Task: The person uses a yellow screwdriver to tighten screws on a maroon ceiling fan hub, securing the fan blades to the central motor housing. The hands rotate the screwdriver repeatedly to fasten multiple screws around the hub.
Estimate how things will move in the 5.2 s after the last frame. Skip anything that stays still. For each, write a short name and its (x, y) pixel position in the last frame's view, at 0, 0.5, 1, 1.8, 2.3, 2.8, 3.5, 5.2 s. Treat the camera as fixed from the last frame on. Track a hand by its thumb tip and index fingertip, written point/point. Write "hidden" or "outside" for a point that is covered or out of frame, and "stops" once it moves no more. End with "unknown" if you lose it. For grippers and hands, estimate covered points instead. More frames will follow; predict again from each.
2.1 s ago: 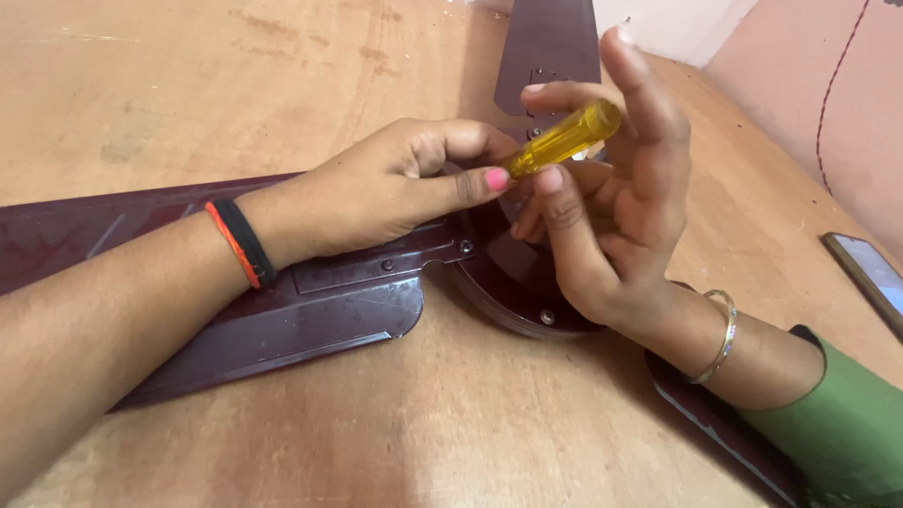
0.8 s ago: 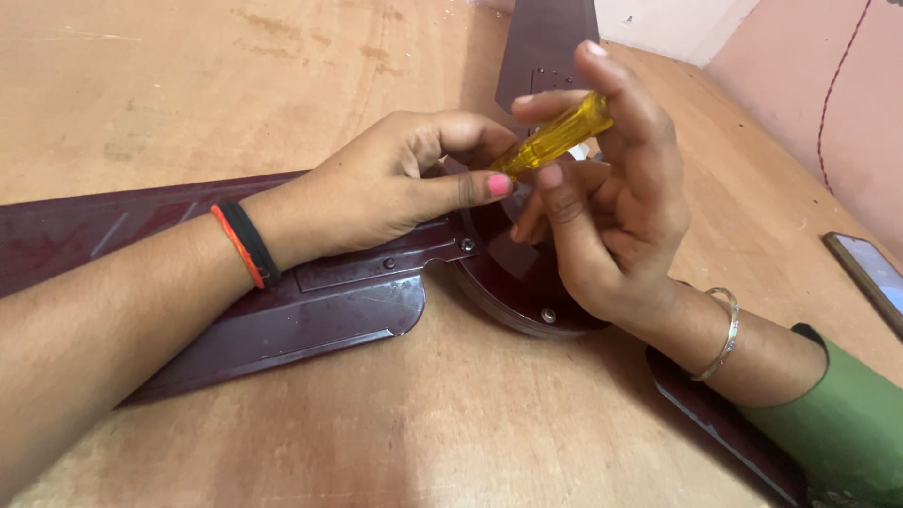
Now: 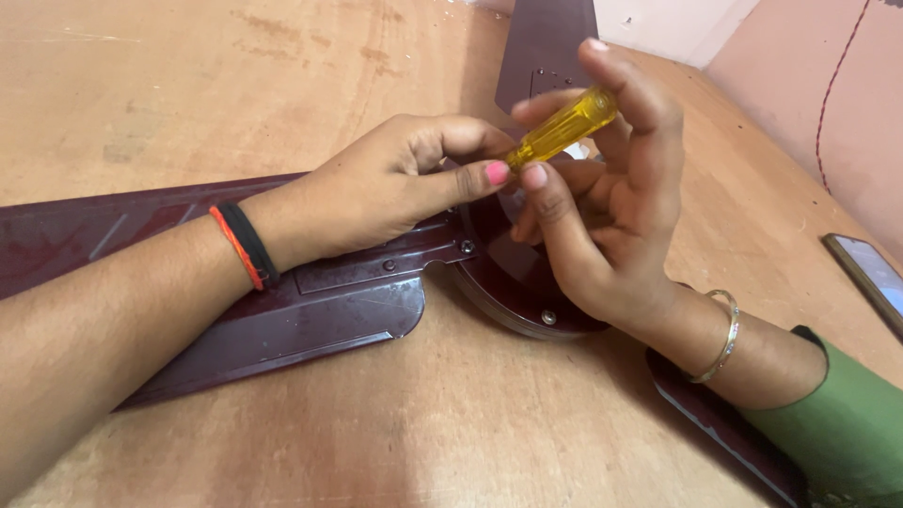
yellow screwdriver: (547, 140) (541, 147) (545, 138) (545, 139) (548, 135) (530, 129) (539, 126) (549, 127)
left hand: (501, 172)/(527, 186) (505, 192)/(518, 168) (501, 170)/(533, 168) (499, 184)/(525, 159) (501, 164)/(536, 170) (499, 155)/(519, 182) (513, 155)/(533, 176) (525, 157)/(543, 169)
right hand: (540, 161)/(606, 48) (538, 166)/(592, 68) (544, 156)/(614, 52) (547, 156)/(606, 51) (541, 157)/(614, 67) (732, 96)/(755, 40) outside unknown

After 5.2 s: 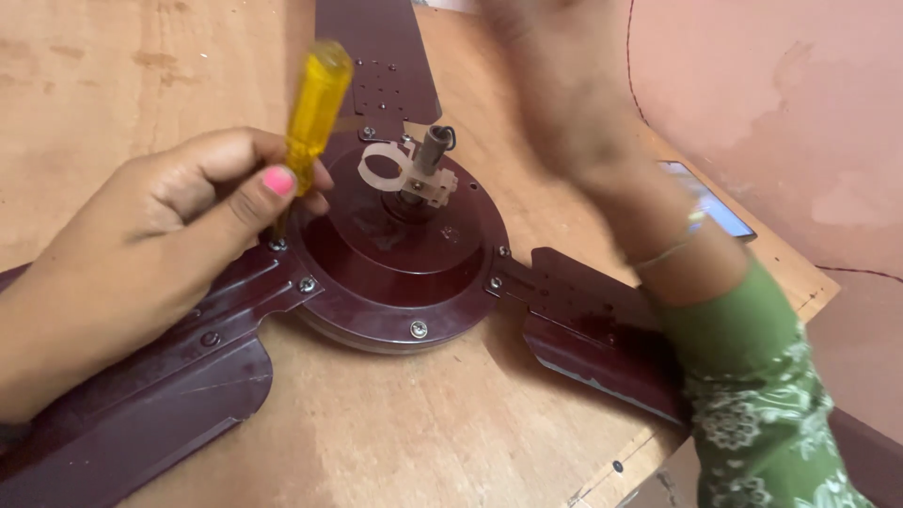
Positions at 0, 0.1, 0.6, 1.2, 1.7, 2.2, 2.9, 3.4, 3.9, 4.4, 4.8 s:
yellow screwdriver: (308, 138) (282, 123) (266, 122) (260, 110) (274, 111) (269, 100) (260, 107) (269, 113) (270, 106) (274, 115) (273, 120)
left hand: (279, 183)/(325, 186) (272, 170)/(317, 167) (237, 172)/(290, 173) (270, 198)/(288, 161) (277, 201)/(282, 151) (272, 191)/(287, 167) (282, 189)/(279, 143) (280, 193)/(265, 168) (258, 185)/(292, 153) (264, 195)/(286, 160) (279, 216)/(295, 167)

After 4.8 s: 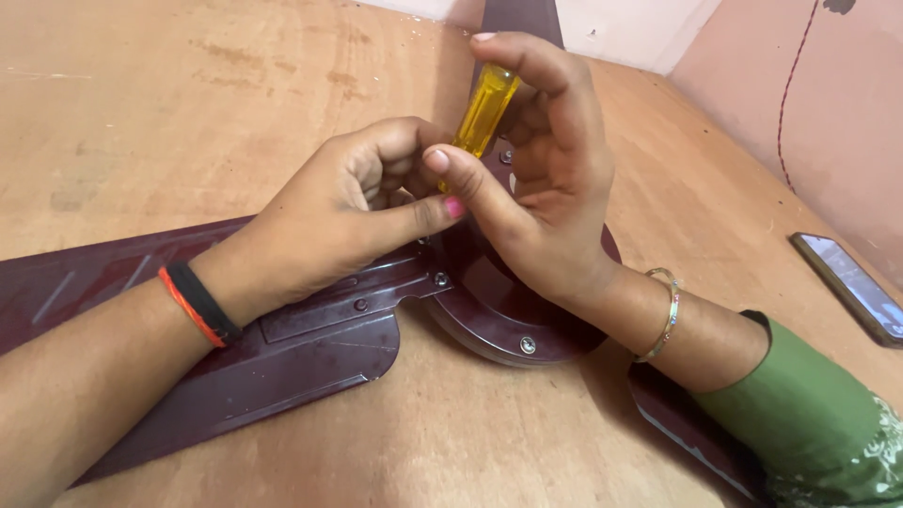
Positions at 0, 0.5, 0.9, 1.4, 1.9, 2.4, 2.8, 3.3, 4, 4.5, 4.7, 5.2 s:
left hand: (456, 209)/(471, 172) (440, 179)/(475, 171) (447, 200)/(462, 151) (449, 202)/(458, 173) (455, 204)/(459, 179) (450, 197)/(462, 172) (452, 190)/(481, 165) (456, 186)/(464, 183) (450, 171)/(484, 180) (432, 170)/(470, 162) (431, 168)/(466, 174) (431, 162)/(473, 177)
right hand: (442, 149)/(491, 55) (462, 156)/(505, 36) (444, 157)/(494, 58) (450, 157)/(500, 71) (450, 155)/(494, 66) (470, 147)/(499, 43) (452, 141)/(491, 64) (454, 146)/(505, 79) (479, 152)/(505, 50) (453, 155)/(489, 51) (446, 155)/(495, 57) (458, 164)/(507, 44)

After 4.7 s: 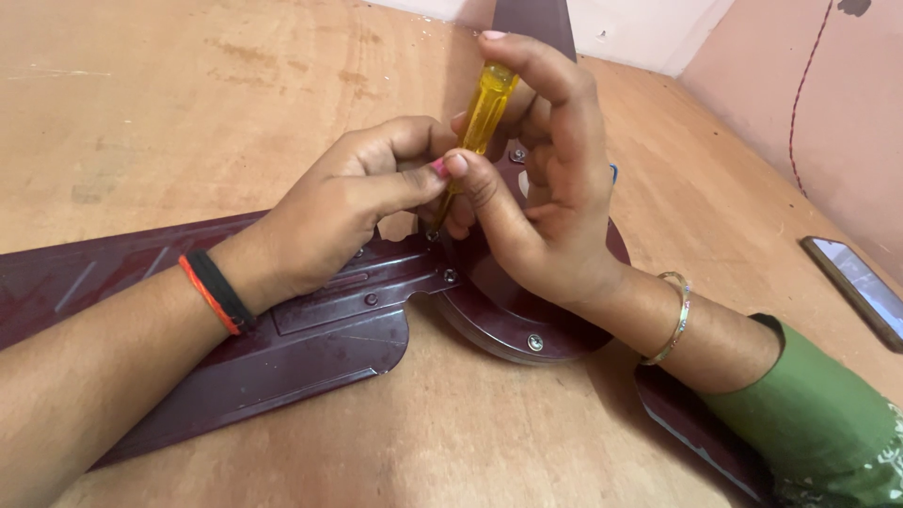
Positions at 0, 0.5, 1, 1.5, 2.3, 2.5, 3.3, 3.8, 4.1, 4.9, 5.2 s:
left hand: (443, 167)/(477, 173) (443, 161)/(484, 176) (440, 168)/(466, 171) (445, 180)/(481, 177) (448, 181)/(480, 166) (448, 171)/(486, 174) (461, 205)/(473, 184) (459, 189)/(489, 169) (457, 190)/(492, 174) (460, 196)/(476, 174) (462, 199)/(478, 179)
right hand: (459, 153)/(509, 57) (470, 163)/(521, 44) (462, 163)/(499, 77) (450, 163)/(515, 73) (478, 156)/(515, 50) (455, 151)/(509, 50) (455, 151)/(522, 52) (465, 153)/(502, 63) (455, 150)/(505, 59) (470, 149)/(511, 49) (475, 152)/(506, 51)

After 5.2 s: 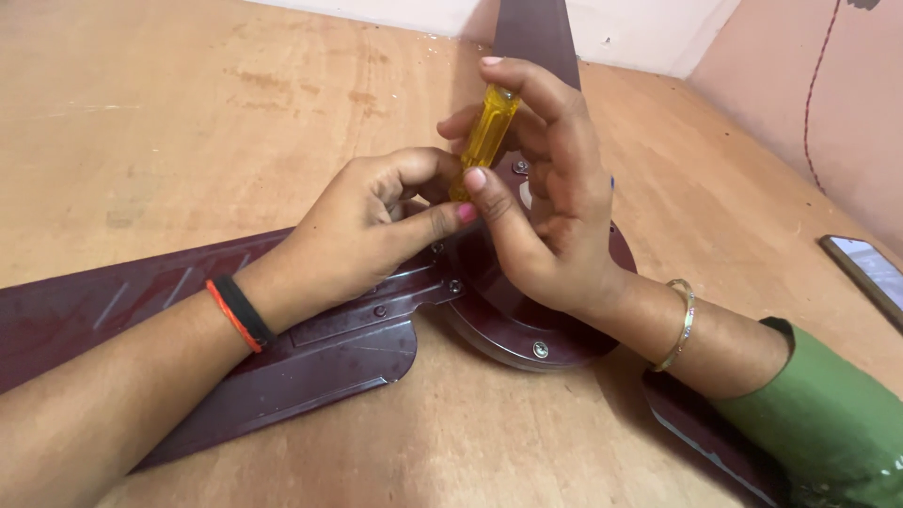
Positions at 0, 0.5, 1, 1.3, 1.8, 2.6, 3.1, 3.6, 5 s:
left hand: (465, 216)/(481, 195) (465, 214)/(484, 191) (467, 218)/(469, 196) (460, 204)/(483, 185) (461, 196)/(490, 174) (469, 213)/(470, 189) (454, 191)/(491, 188) (443, 184)/(480, 180) (442, 181)/(465, 193)
right hand: (475, 172)/(500, 78) (457, 169)/(501, 77) (480, 172)/(503, 82) (467, 172)/(507, 73) (466, 166)/(515, 76) (477, 172)/(504, 79) (465, 166)/(513, 78) (462, 178)/(505, 92) (447, 186)/(503, 97)

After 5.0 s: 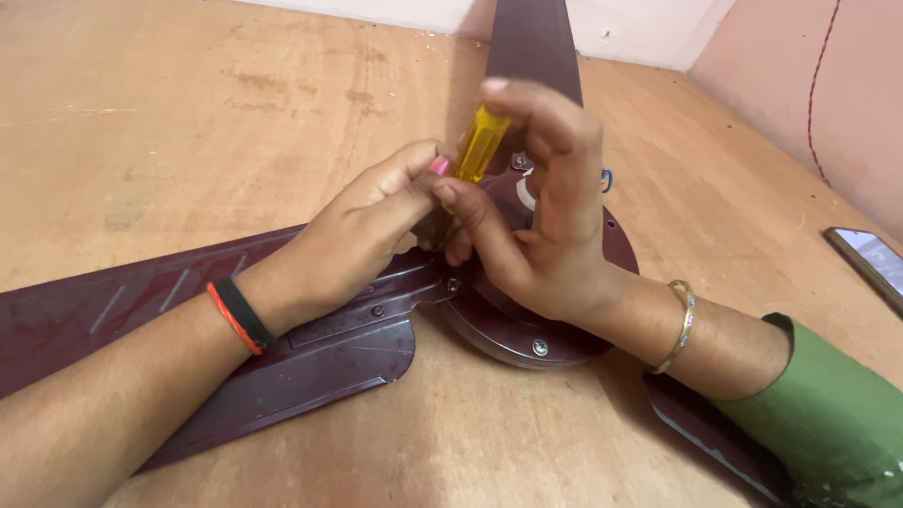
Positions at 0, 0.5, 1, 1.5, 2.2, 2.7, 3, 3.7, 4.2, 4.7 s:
yellow screwdriver: (473, 158) (473, 150) (469, 150) (473, 151) (463, 148) (465, 162) (484, 145) (480, 152) (481, 149) (490, 141)
left hand: (439, 180)/(463, 192) (449, 184)/(477, 171) (446, 185)/(483, 176) (442, 184)/(488, 175) (457, 178)/(482, 174) (476, 209)/(449, 193) (467, 199)/(469, 198) (451, 189)/(483, 179) (460, 207)/(478, 178) (463, 199)/(479, 175)
right hand: (444, 185)/(498, 94) (485, 155)/(498, 67) (480, 156)/(495, 74) (467, 166)/(501, 92) (485, 154)/(485, 59) (479, 167)/(486, 84) (479, 159)/(503, 87) (476, 163)/(498, 81) (463, 163)/(508, 92) (477, 155)/(512, 90)

